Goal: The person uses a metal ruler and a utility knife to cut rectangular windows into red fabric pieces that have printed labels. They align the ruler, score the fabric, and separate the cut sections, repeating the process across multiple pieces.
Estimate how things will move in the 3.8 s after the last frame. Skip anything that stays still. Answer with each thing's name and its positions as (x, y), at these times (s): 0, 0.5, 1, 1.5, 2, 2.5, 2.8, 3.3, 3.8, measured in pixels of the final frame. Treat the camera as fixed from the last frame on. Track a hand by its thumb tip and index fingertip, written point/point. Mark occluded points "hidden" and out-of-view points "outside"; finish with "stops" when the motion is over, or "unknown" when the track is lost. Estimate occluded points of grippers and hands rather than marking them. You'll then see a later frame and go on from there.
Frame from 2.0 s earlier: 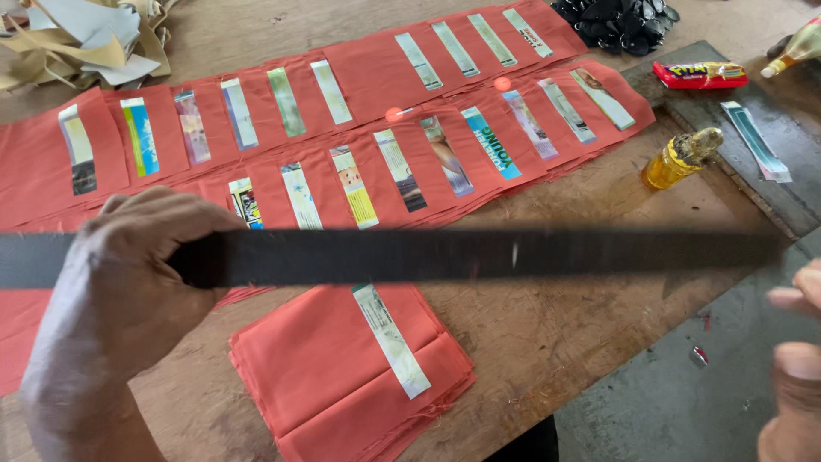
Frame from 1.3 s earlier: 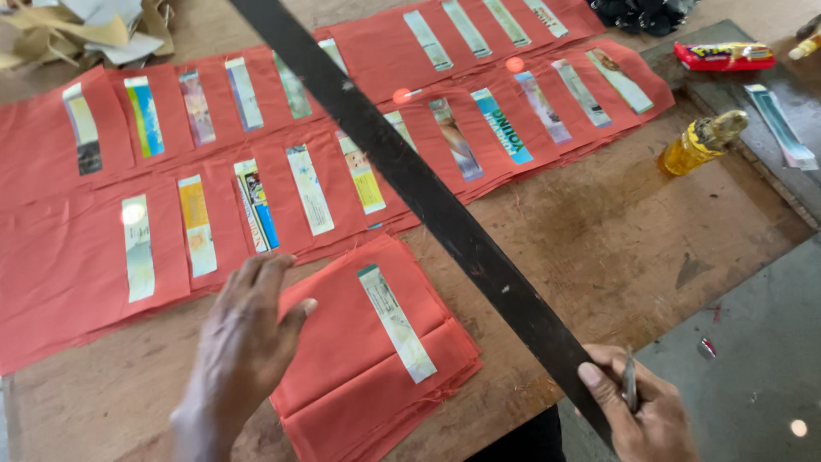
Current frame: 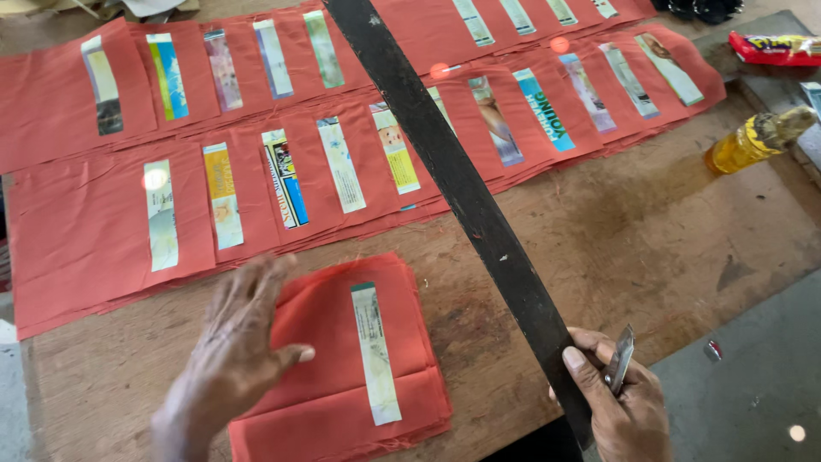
long dark metal ruler: (443, 160) (401, 165) (393, 152) (470, 131) (669, 152) (546, 180) (526, 182) (533, 187) (567, 193)
metal utility knife: (620, 362) (571, 353) (553, 340) (636, 346) (773, 422) (669, 439) (663, 451) (675, 442) (698, 448)
red fabric piece with pale green label: (340, 362) (333, 359) (336, 362) (294, 434) (479, 306) (474, 293) (471, 289) (480, 281) (472, 282)
stack of red fabric pieces: (340, 366) (331, 362) (326, 354) stops
left hand: (313, 323)/(303, 272) (349, 313)/(347, 286) (354, 333)/(356, 303) (311, 431)/(311, 409) (474, 262)/(466, 208) (437, 254)/(430, 193) (415, 243)/(406, 212) (428, 231)/(417, 205) (465, 309)/(455, 233)
right hand: (572, 353)/(560, 338) (528, 346)/(519, 332) (511, 336)/(500, 329) (584, 334)/(569, 323) (696, 384)/(684, 369) (615, 422)/(600, 402) (608, 452)/(592, 427) (622, 442)/(608, 417) (641, 444)/(628, 415)

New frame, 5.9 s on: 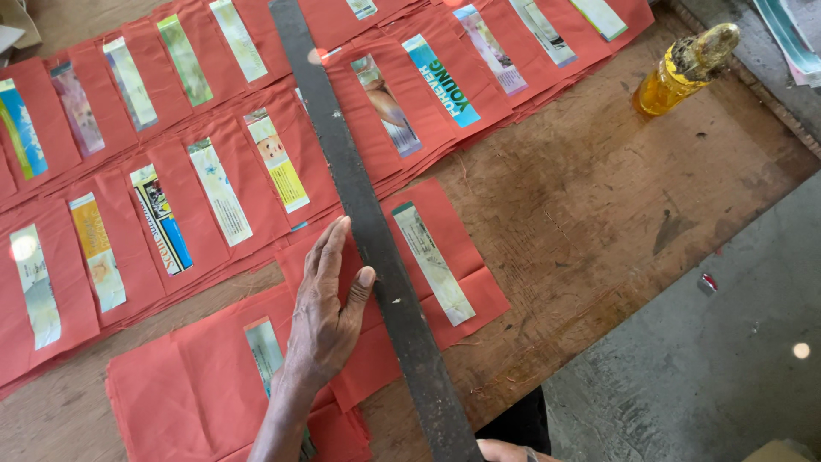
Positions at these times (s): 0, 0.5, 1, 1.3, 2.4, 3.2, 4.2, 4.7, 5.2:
metal utility knife: hidden (575, 440) (571, 440) (571, 437) (574, 435) (577, 429) (597, 415) (539, 356) (499, 326)
left hand: (370, 269)/(342, 219) (403, 284)/(384, 229) (408, 289)/(382, 232) (410, 289)/(381, 231) (421, 304)/(383, 230) (424, 302)/(383, 230) (426, 304)/(386, 228) (421, 301)/(389, 249) (418, 313)/(392, 256)

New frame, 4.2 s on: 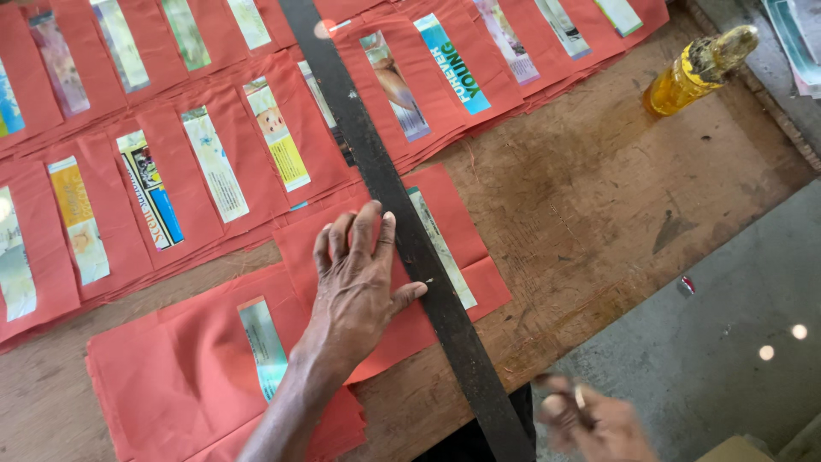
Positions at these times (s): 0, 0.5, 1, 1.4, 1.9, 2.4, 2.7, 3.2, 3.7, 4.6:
long dark metal ruler: (391, 196) (385, 194) (388, 203) (388, 198) (388, 198) (389, 196) (386, 185) stops
metal utility knife: (581, 408) (532, 349) (495, 318) (512, 359) (626, 373) (530, 235) (494, 216) (491, 213) (496, 205) (488, 208)
left hand: (423, 293)/(385, 214) (418, 290)/(389, 236) (417, 301)/(394, 242) (493, 345)/(499, 341) (569, 358)/(579, 356) (444, 304)/(415, 213) (450, 303)/(420, 217) (455, 305)/(425, 219) (463, 299)/(430, 216) (462, 296)/(429, 219)
right hand: (550, 404)/(545, 387) (537, 366)/(524, 346) (500, 334)/(499, 344) (526, 392)/(515, 342) (601, 362)/(598, 317) (482, 224)/(488, 217) (449, 208)/(447, 196) (447, 206)/(444, 198) (447, 196)/(448, 195) (437, 200)/(443, 197)

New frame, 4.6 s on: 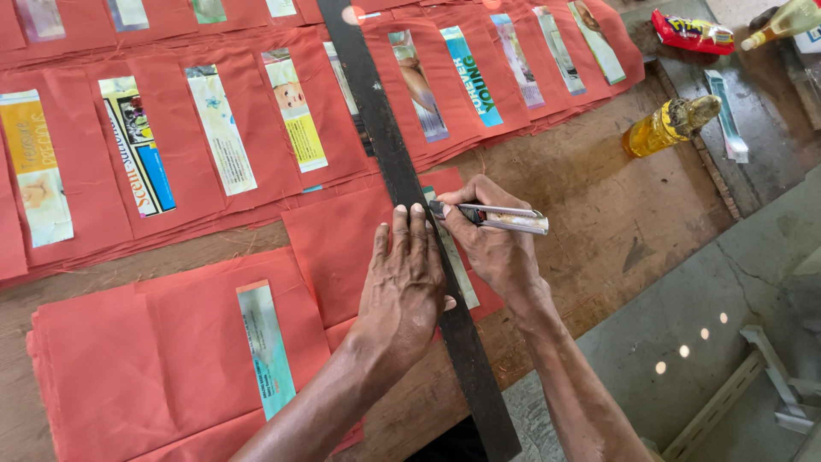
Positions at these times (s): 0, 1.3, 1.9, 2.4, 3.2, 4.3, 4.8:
long dark metal ruler: (400, 177) (399, 179) (400, 180) (399, 191) (388, 191) (419, 194) (432, 189)
metal utility knife: (491, 217) (529, 308) (534, 314) (541, 405) (528, 399) (540, 367) (593, 365)
left hand: (449, 300)/(426, 221) (446, 301)/(427, 217) (445, 302)/(427, 219) (433, 282)/(401, 207) (362, 197)/(357, 147) (379, 198)/(370, 113) (343, 244)/(332, 232)
right hand: (443, 203)/(448, 201) (476, 284)/(477, 283) (478, 294)/(482, 292) (514, 387)/(503, 387) (494, 409)/(481, 401) (499, 363)/(486, 357) (541, 369)/(520, 350)

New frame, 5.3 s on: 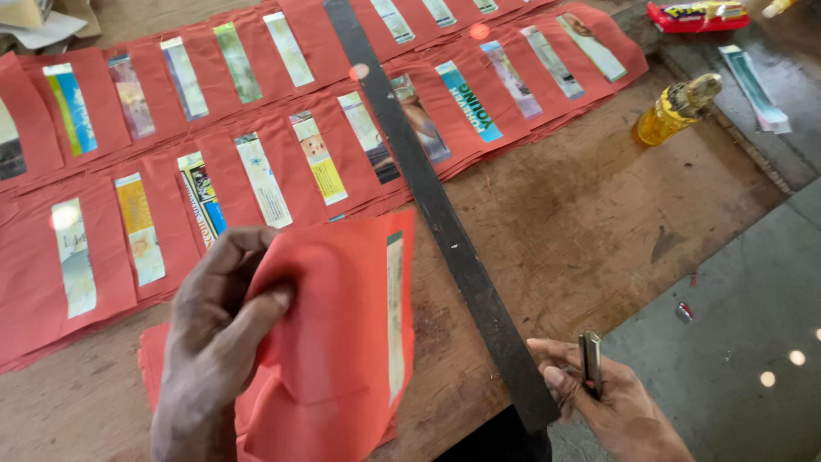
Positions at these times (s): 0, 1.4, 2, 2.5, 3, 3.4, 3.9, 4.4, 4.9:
long dark metal ruler: (434, 208) (419, 182) stops
metal utility knife: (591, 366) (481, 267) (499, 279) (556, 309) (500, 331) (516, 321) (518, 281) (609, 226) (618, 213)
red fabric piece with pale green label: (333, 334) (405, 298) (412, 304) (402, 312) (400, 319) (401, 320) (410, 319) (499, 266) (519, 253)
left hand: (282, 291)/(288, 251) (392, 290)/(389, 254) (388, 295)/(393, 256) (401, 285)/(408, 263) (409, 294)/(415, 271) (407, 293)/(414, 268) (400, 295)/(405, 264) (461, 249)/(444, 211) (454, 230)/(449, 184)
right hand: (544, 369)/(536, 347) (457, 289)/(466, 294) (473, 296)/(475, 293) (501, 311)/(490, 305) (451, 334)/(426, 304) (473, 319)/(450, 305) (468, 305)/(472, 275) (564, 246)/(567, 228) (585, 234)/(595, 222)

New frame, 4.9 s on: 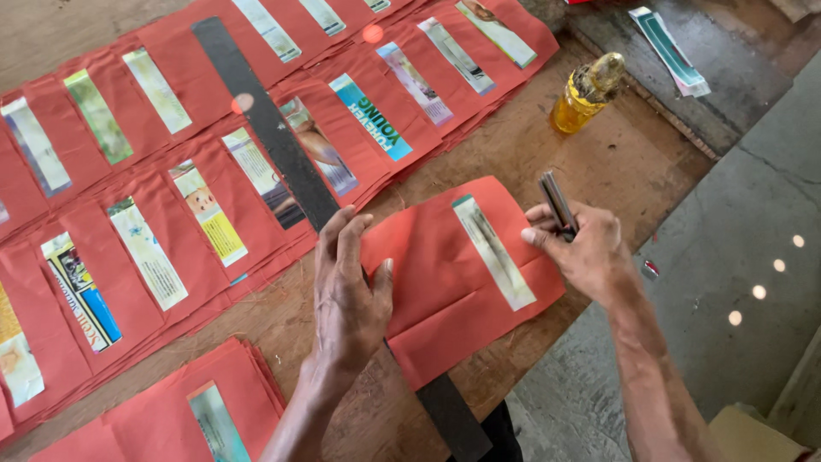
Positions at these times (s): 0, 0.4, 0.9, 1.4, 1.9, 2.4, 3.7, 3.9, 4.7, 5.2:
long dark metal ruler: (323, 216) (323, 216) (342, 233) (335, 235) (329, 232) (347, 238) (388, 211) (388, 207) (359, 241) (348, 229)
metal utility knife: (558, 207) (602, 208) (542, 390) (538, 387) (553, 404) (578, 395) (678, 331) (685, 312) (590, 358) (553, 402)
red fabric piece with pale green label: (455, 280) (474, 257) (474, 257) (474, 257) (480, 233) (517, 209) stops
red fabric piece with turquoise label: (173, 430) (173, 430) (173, 430) (173, 430) (173, 430) (173, 430) outside (257, 399) (349, 328) (360, 325)
left hand: (384, 265)/(366, 219) (422, 381)/(423, 338) (474, 449)/(476, 400) outside/(443, 425) (523, 288)/(516, 236) (523, 327)/(517, 269) outside/(124, 455) (317, 381)/(319, 374) (394, 325)/(355, 267) (361, 327)/(325, 271)
right hand: (529, 235)/(537, 218) (571, 232)/(579, 226) (517, 401)/(514, 410) (501, 427)/(488, 393) (507, 441)/(491, 401) (542, 443)/(512, 399) (626, 372)/(606, 337) (635, 366)/(611, 332) (548, 407)/(525, 377) (518, 429)/(514, 403)

